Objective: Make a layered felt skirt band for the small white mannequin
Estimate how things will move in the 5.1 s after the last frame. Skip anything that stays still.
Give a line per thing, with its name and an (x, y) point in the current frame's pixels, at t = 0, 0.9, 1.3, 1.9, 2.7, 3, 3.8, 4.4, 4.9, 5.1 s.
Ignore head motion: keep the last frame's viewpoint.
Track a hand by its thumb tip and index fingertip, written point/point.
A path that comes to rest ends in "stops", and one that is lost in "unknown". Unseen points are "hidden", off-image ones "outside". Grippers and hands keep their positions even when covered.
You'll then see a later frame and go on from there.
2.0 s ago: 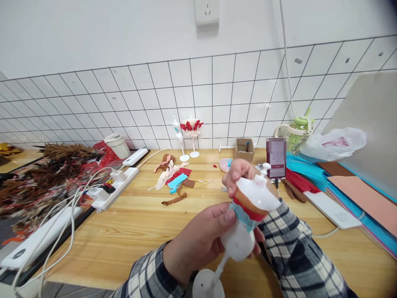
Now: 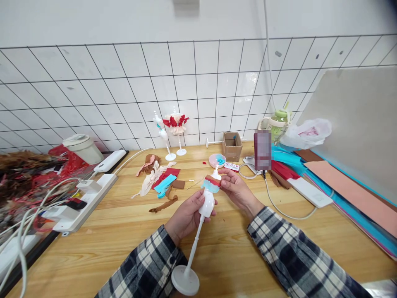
small white mannequin on stand: (205, 209) (188, 185) (177, 179) stops
brown, red and blue layered felt band: (211, 184) (215, 221) (211, 200) (207, 202) (203, 204) stops
thin white tape backing strip: (194, 180) (194, 180) (194, 180) (194, 180) (189, 179) (204, 165) (249, 124) hidden hidden hidden
left hand: (206, 196)/(210, 193) (192, 191)/(190, 175) (204, 213)/(203, 192) (208, 214)/(204, 191) (188, 206)/(193, 205) (189, 203)/(192, 204) stops
right hand: (221, 183)/(219, 174) (217, 212)/(215, 206) (210, 195)/(211, 190) (210, 199)/(202, 190) (193, 181)/(193, 180) (194, 178)/(192, 179) (246, 128)/(244, 127) (237, 142)/(235, 135) (193, 179)/(188, 179) (195, 179)/(189, 181)

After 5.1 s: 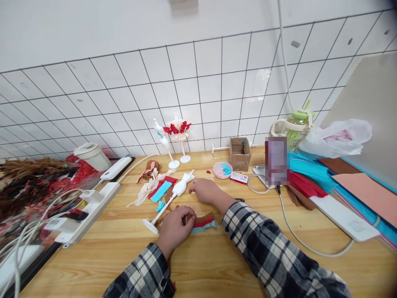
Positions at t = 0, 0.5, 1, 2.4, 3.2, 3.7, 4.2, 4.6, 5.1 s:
brown, red and blue layered felt band: (203, 223) (203, 223) (203, 222) (203, 222) (202, 223) (203, 223) (205, 227) (197, 228) (220, 185)
white tape roll: hidden hidden hidden (258, 184) (255, 183) (254, 184) (201, 203) (174, 201) (190, 211)
tiny white paper scrap: (192, 193) (191, 193) (194, 191) hidden hidden (256, 213) stops
left hand: (191, 219)/(194, 220) (192, 218)/(194, 220) (191, 218)/(194, 219) (192, 218)/(196, 212) (193, 215)/(196, 214) (194, 215)/(197, 215) (198, 219)/(201, 205) (180, 210)/(186, 202) (191, 217)/(194, 220)
right hand: (196, 192)/(191, 194) (193, 192)/(190, 190) (194, 190)/(193, 190) (251, 200)/(253, 202) (251, 189)/(252, 187) (253, 189)/(254, 191) (212, 206)/(213, 207) (201, 233)/(204, 225) (220, 190)/(220, 183)

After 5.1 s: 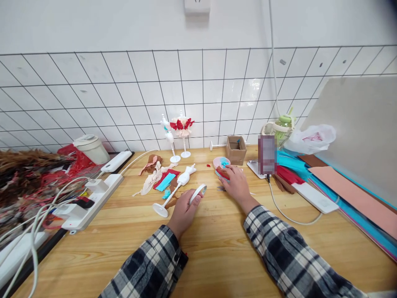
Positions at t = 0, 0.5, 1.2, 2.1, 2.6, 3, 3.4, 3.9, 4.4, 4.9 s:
white tape roll: (198, 194) (203, 198) (203, 195) (192, 195) (186, 185) (188, 186) (180, 184) (181, 187) stops
black thread snips: (222, 189) (222, 189) (222, 189) (222, 189) (222, 189) (223, 190) (212, 197) (203, 202) stops
left hand: (200, 198)/(201, 201) (207, 206)/(212, 199) (207, 204)/(214, 202) (200, 193)/(201, 194) (194, 192)/(192, 190) (199, 198)/(195, 189) (197, 197)/(190, 186) (199, 198)/(191, 186) (201, 199)/(192, 187) (203, 200)/(194, 187)
right hand: (222, 178)/(221, 172) (211, 194)/(205, 189) (210, 195)/(209, 195) (205, 202)/(201, 200) (210, 199)/(202, 191) (228, 190)/(226, 191) (211, 197)/(211, 200) (207, 203)/(206, 209) stops

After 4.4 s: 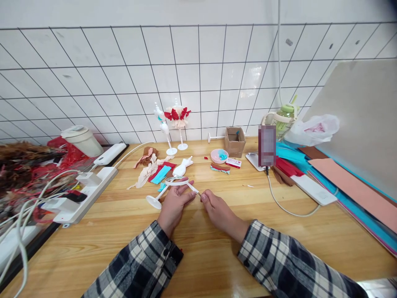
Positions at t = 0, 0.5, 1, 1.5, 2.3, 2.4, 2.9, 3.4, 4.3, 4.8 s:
black thread snips: (200, 195) (201, 195) (201, 195) (201, 195) (209, 192) (209, 192) (206, 194) (203, 198) stops
left hand: (196, 192)/(188, 180) (198, 193)/(190, 180) (198, 194)/(190, 181) (198, 194)/(189, 179) (200, 198)/(193, 182) (201, 199)/(194, 182) (198, 195)/(190, 180) stops
right hand: (203, 196)/(203, 202) (201, 196)/(203, 202) (201, 197)/(203, 202) (203, 196)/(204, 200) (205, 198)/(204, 199) (205, 198)/(205, 199) (205, 192)/(203, 198) (203, 195)/(205, 210) (202, 196)/(203, 205) (201, 196)/(203, 205)

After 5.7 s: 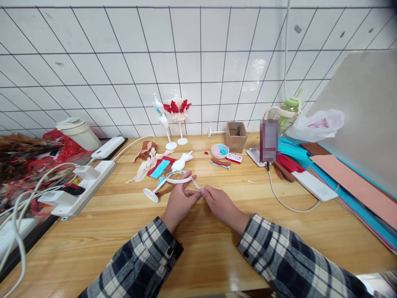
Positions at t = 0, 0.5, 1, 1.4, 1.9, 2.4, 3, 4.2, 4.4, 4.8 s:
black thread snips: (203, 191) (202, 190) (205, 189) (213, 183) (216, 181) (209, 186) (214, 183) (213, 186) (212, 186) (208, 187)
right hand: (202, 191)/(202, 199) (201, 190)/(203, 200) (202, 189)/(203, 191) (206, 187)/(208, 190) (214, 178)/(214, 189) (208, 186)/(210, 198) (205, 191)/(206, 191) (204, 193)/(205, 194) (206, 191)/(206, 193) (206, 187)/(205, 192)

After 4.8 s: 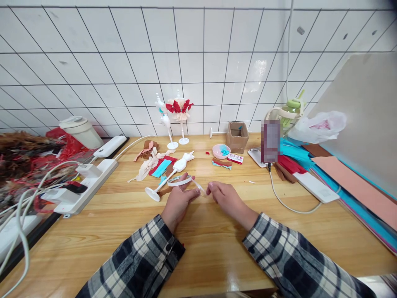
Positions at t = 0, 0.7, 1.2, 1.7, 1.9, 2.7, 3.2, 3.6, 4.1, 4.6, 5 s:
black thread snips: (210, 186) (203, 190) (204, 190) (204, 191) (204, 191) (205, 189) (204, 190) (205, 189) (204, 189) (208, 190) (232, 172)
right hand: (208, 187)/(206, 191) (206, 191)/(205, 202) (205, 191)/(205, 199) (204, 190)/(204, 197) (204, 190)/(204, 197) (207, 189)/(207, 197) (206, 190)/(206, 199) (204, 190)/(205, 197) (203, 190)/(205, 199) (207, 190)/(209, 198) (223, 177)/(223, 181)

